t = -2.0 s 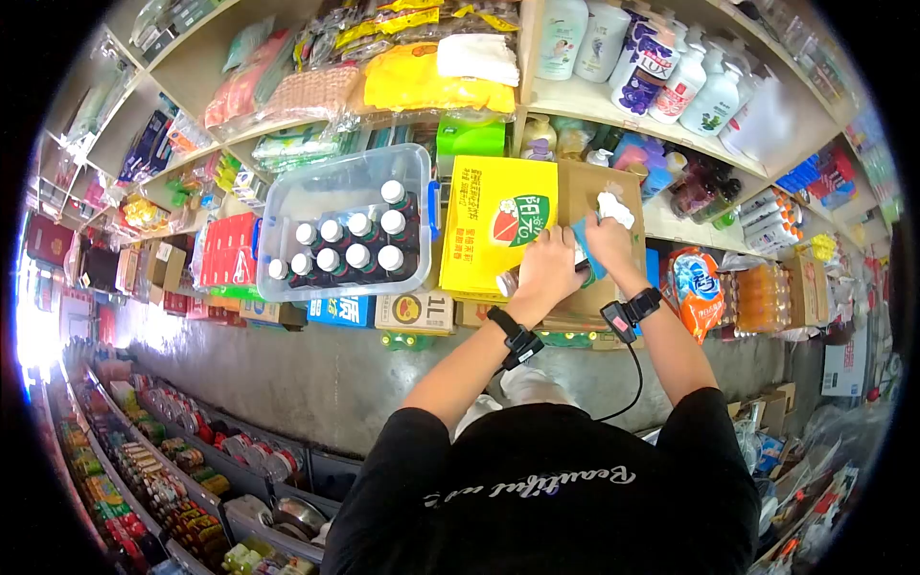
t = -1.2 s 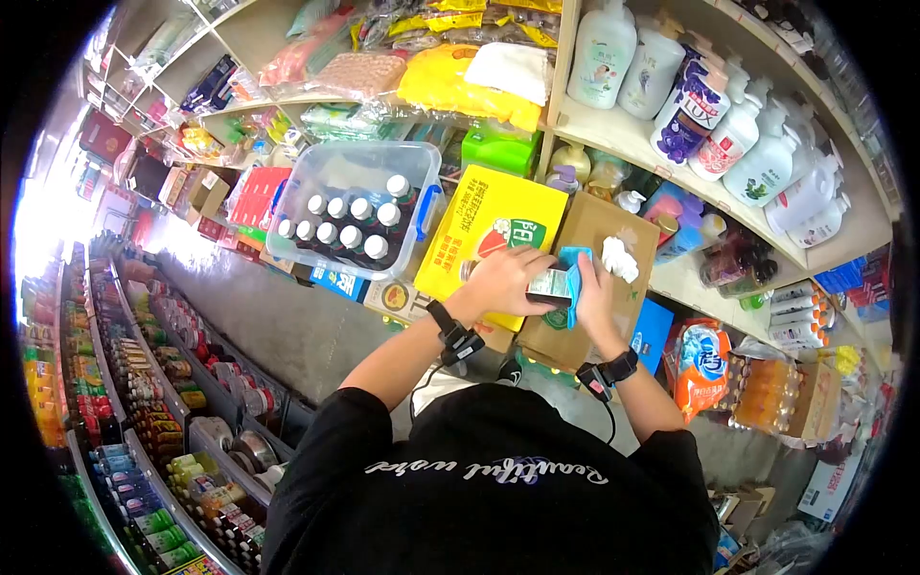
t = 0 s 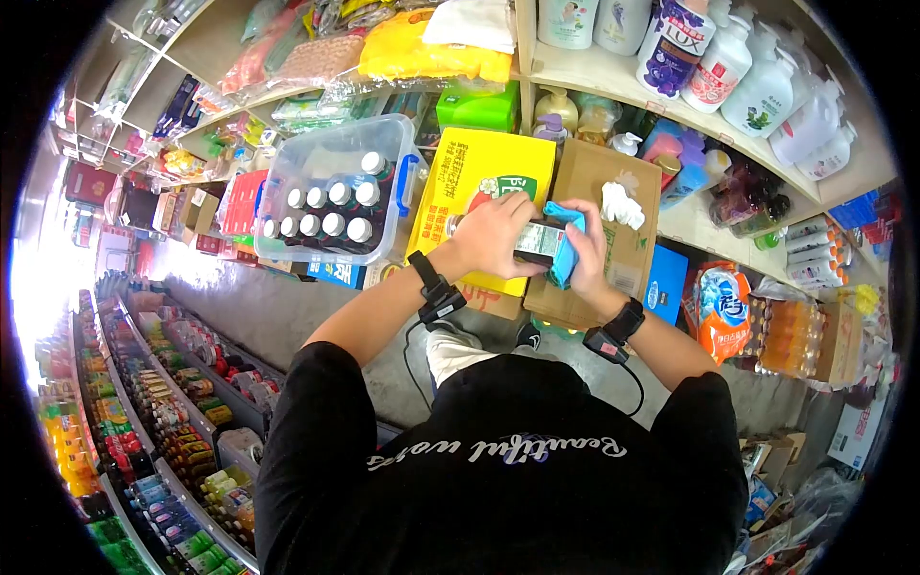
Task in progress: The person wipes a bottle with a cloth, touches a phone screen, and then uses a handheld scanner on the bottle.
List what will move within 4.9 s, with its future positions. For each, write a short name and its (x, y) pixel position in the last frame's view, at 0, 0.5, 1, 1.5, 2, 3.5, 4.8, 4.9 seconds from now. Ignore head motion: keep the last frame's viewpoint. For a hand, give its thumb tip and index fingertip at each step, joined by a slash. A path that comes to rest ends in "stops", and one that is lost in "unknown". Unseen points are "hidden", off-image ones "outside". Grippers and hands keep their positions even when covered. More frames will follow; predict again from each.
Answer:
dark sauce bottle: (515, 236) (521, 241) (516, 240) (509, 237) (515, 239) (522, 232) (538, 250) (542, 249)
left hand: (538, 267)/(532, 221) (540, 272)/(534, 224) (535, 275)/(534, 224) (532, 278)/(534, 228) (530, 272)/(533, 225) (537, 253)/(509, 206) (546, 268)/(526, 232) (546, 269)/(528, 230)
right hand: (569, 227)/(564, 206) (574, 213)/(552, 216) (567, 236)/(558, 218) (564, 251)/(561, 241) (584, 223)/(581, 219) (604, 227)/(592, 224) (553, 223)/(559, 227) (553, 221)/(561, 227)

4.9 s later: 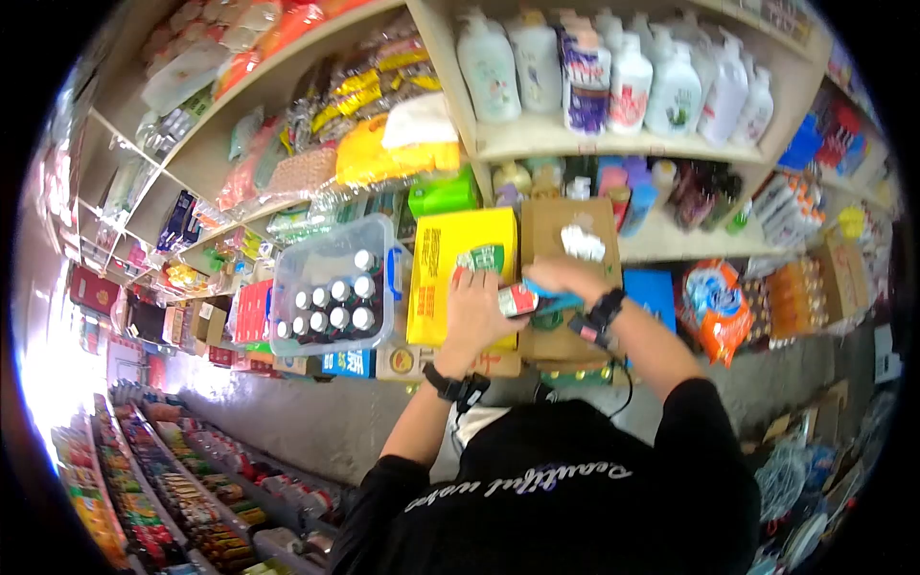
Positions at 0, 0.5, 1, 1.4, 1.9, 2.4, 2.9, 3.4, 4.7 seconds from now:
dark sauce bottle: (517, 299) (501, 294) (499, 293) (501, 292) (498, 292) (503, 297) (502, 298) (502, 293) (517, 296)
blue cloth: (553, 298) (528, 282) (533, 283) (533, 283) (516, 289) (534, 285) (534, 285) (534, 285) (525, 276)
left hand: (526, 315)/(501, 285) (516, 308)/(483, 252) (520, 313)/(506, 272) (520, 312)/(503, 271) (521, 312)/(501, 271) (518, 314)/(506, 271) (518, 313)/(505, 269) (519, 315)/(506, 271) (522, 316)/(499, 286)
right hand: (524, 274)/(534, 278) (502, 278)/(506, 265) (498, 9)/outside outside (503, 302)/(498, 258) (512, 144)/(526, 103) outside outside (530, 257)/(542, 267)

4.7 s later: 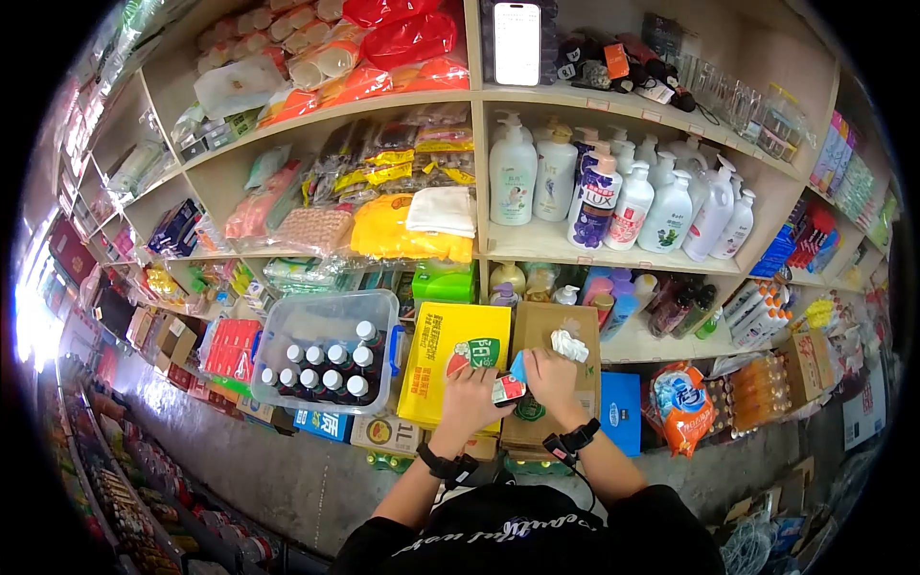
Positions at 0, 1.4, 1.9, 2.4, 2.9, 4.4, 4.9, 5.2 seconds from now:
dark sauce bottle: (510, 387) (502, 387) (494, 390) (491, 389) (492, 389) (486, 389) (484, 385) (491, 389)
blue cloth: (519, 369) (514, 377) (516, 376) (519, 375) (525, 381) (488, 385) (459, 389) (485, 384)
left hand: (512, 405)/(495, 376) (506, 404)/(485, 375) (499, 406)/(483, 375) (496, 398)/(474, 358) (479, 413)/(452, 382) (478, 411)/(455, 386) (466, 407)/(452, 381) (479, 411)/(455, 382)
right hand: (526, 354)/(534, 363) (514, 366)/(521, 371) (507, 371)/(513, 373) (499, 375)/(500, 366) (507, 372)/(509, 370) (486, 374)/(491, 357) (443, 396)/(451, 379) (476, 389)/(479, 370)

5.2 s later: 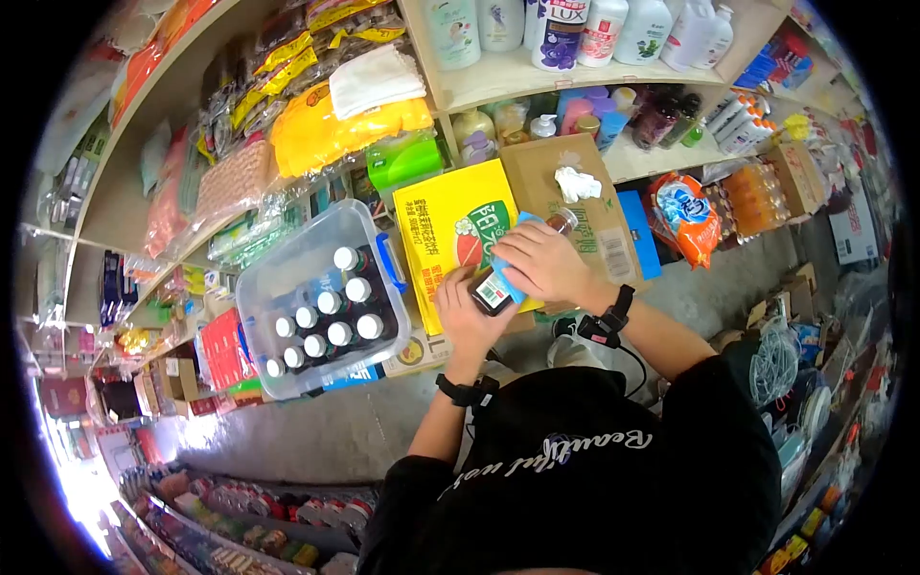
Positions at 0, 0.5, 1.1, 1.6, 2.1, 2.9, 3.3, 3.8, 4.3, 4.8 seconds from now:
blue cloth: (515, 263) (521, 253) (510, 269) (510, 252) (505, 272) (514, 259) (523, 257) (497, 272) (508, 266) (523, 259)
left hand: (516, 295)/(478, 274) (514, 291)/(479, 276) (513, 289)/(482, 275) (511, 291)/(479, 275) (514, 294)/(481, 278) (511, 299)/(482, 279) (507, 303)/(476, 271) (493, 298)/(472, 281) (506, 302)/(476, 278) (504, 301)/(470, 282)
right hand: (508, 274)/(501, 249) (497, 262)/(507, 253) (504, 281)/(503, 258) (489, 264)/(499, 255) (501, 276)/(501, 260) (510, 246)/(512, 237) (518, 246)/(515, 234) (476, 286)/(483, 270) (504, 259)/(506, 247) (520, 250)/(511, 235)

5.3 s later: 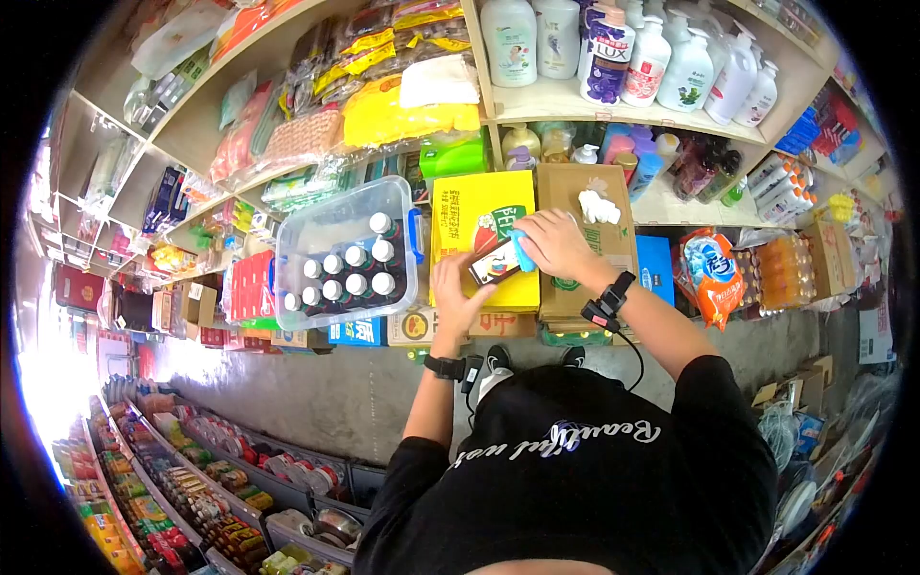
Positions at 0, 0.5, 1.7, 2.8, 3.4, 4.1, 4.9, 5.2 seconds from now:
blue cloth: (523, 249) (508, 252) (520, 256) (495, 264) (522, 252) (503, 264) (530, 241) (507, 254)
left hand: (496, 283)/(469, 255) (496, 284)/(470, 256) (501, 293)/(474, 269) (476, 283)/(468, 270) (471, 279)/(470, 270) (473, 279)/(471, 272) (470, 278)/(467, 275) (476, 284)/(473, 277)
right hand: (522, 242)/(521, 227) (490, 251)/(499, 242) (523, 246)/(520, 233) (482, 283)/(486, 265) (511, 259)/(514, 239) (489, 283)/(483, 259) (512, 258)/(513, 235) (483, 290)/(477, 263)

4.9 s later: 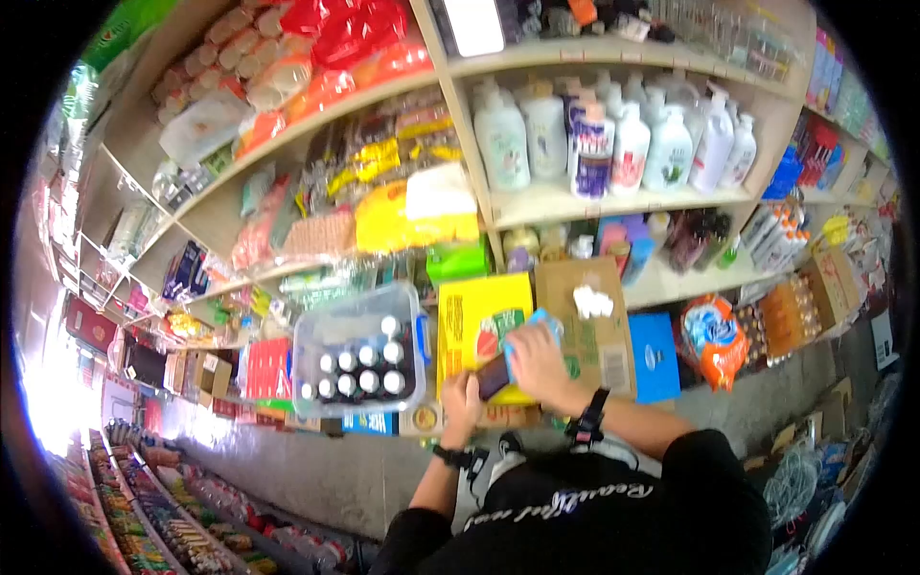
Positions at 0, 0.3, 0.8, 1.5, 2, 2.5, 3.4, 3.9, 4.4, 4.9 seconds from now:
blue cloth: (528, 341) (506, 354) (508, 370) (508, 370) (508, 370) (508, 370) (508, 370) (508, 370) (518, 364) (516, 354)
left hand: (473, 377)/(471, 373) (478, 383)/(476, 376) (485, 383)/(478, 376) (486, 383)/(479, 376) (486, 385)/(478, 376) (487, 383)/(479, 376) (487, 384)/(479, 378) (487, 384)/(478, 376) (483, 382)/(479, 373) (494, 357)/(482, 349)
right hand: (510, 358)/(510, 339) (484, 389)/(477, 366) (523, 247)/(515, 220) (495, 58)/(502, 22) (494, 63)/(506, 30) (490, 55)/(512, 35) (454, 53)/(502, 46) (476, 339)/(474, 312) (516, 347)/(525, 341) (511, 378)/(503, 339)

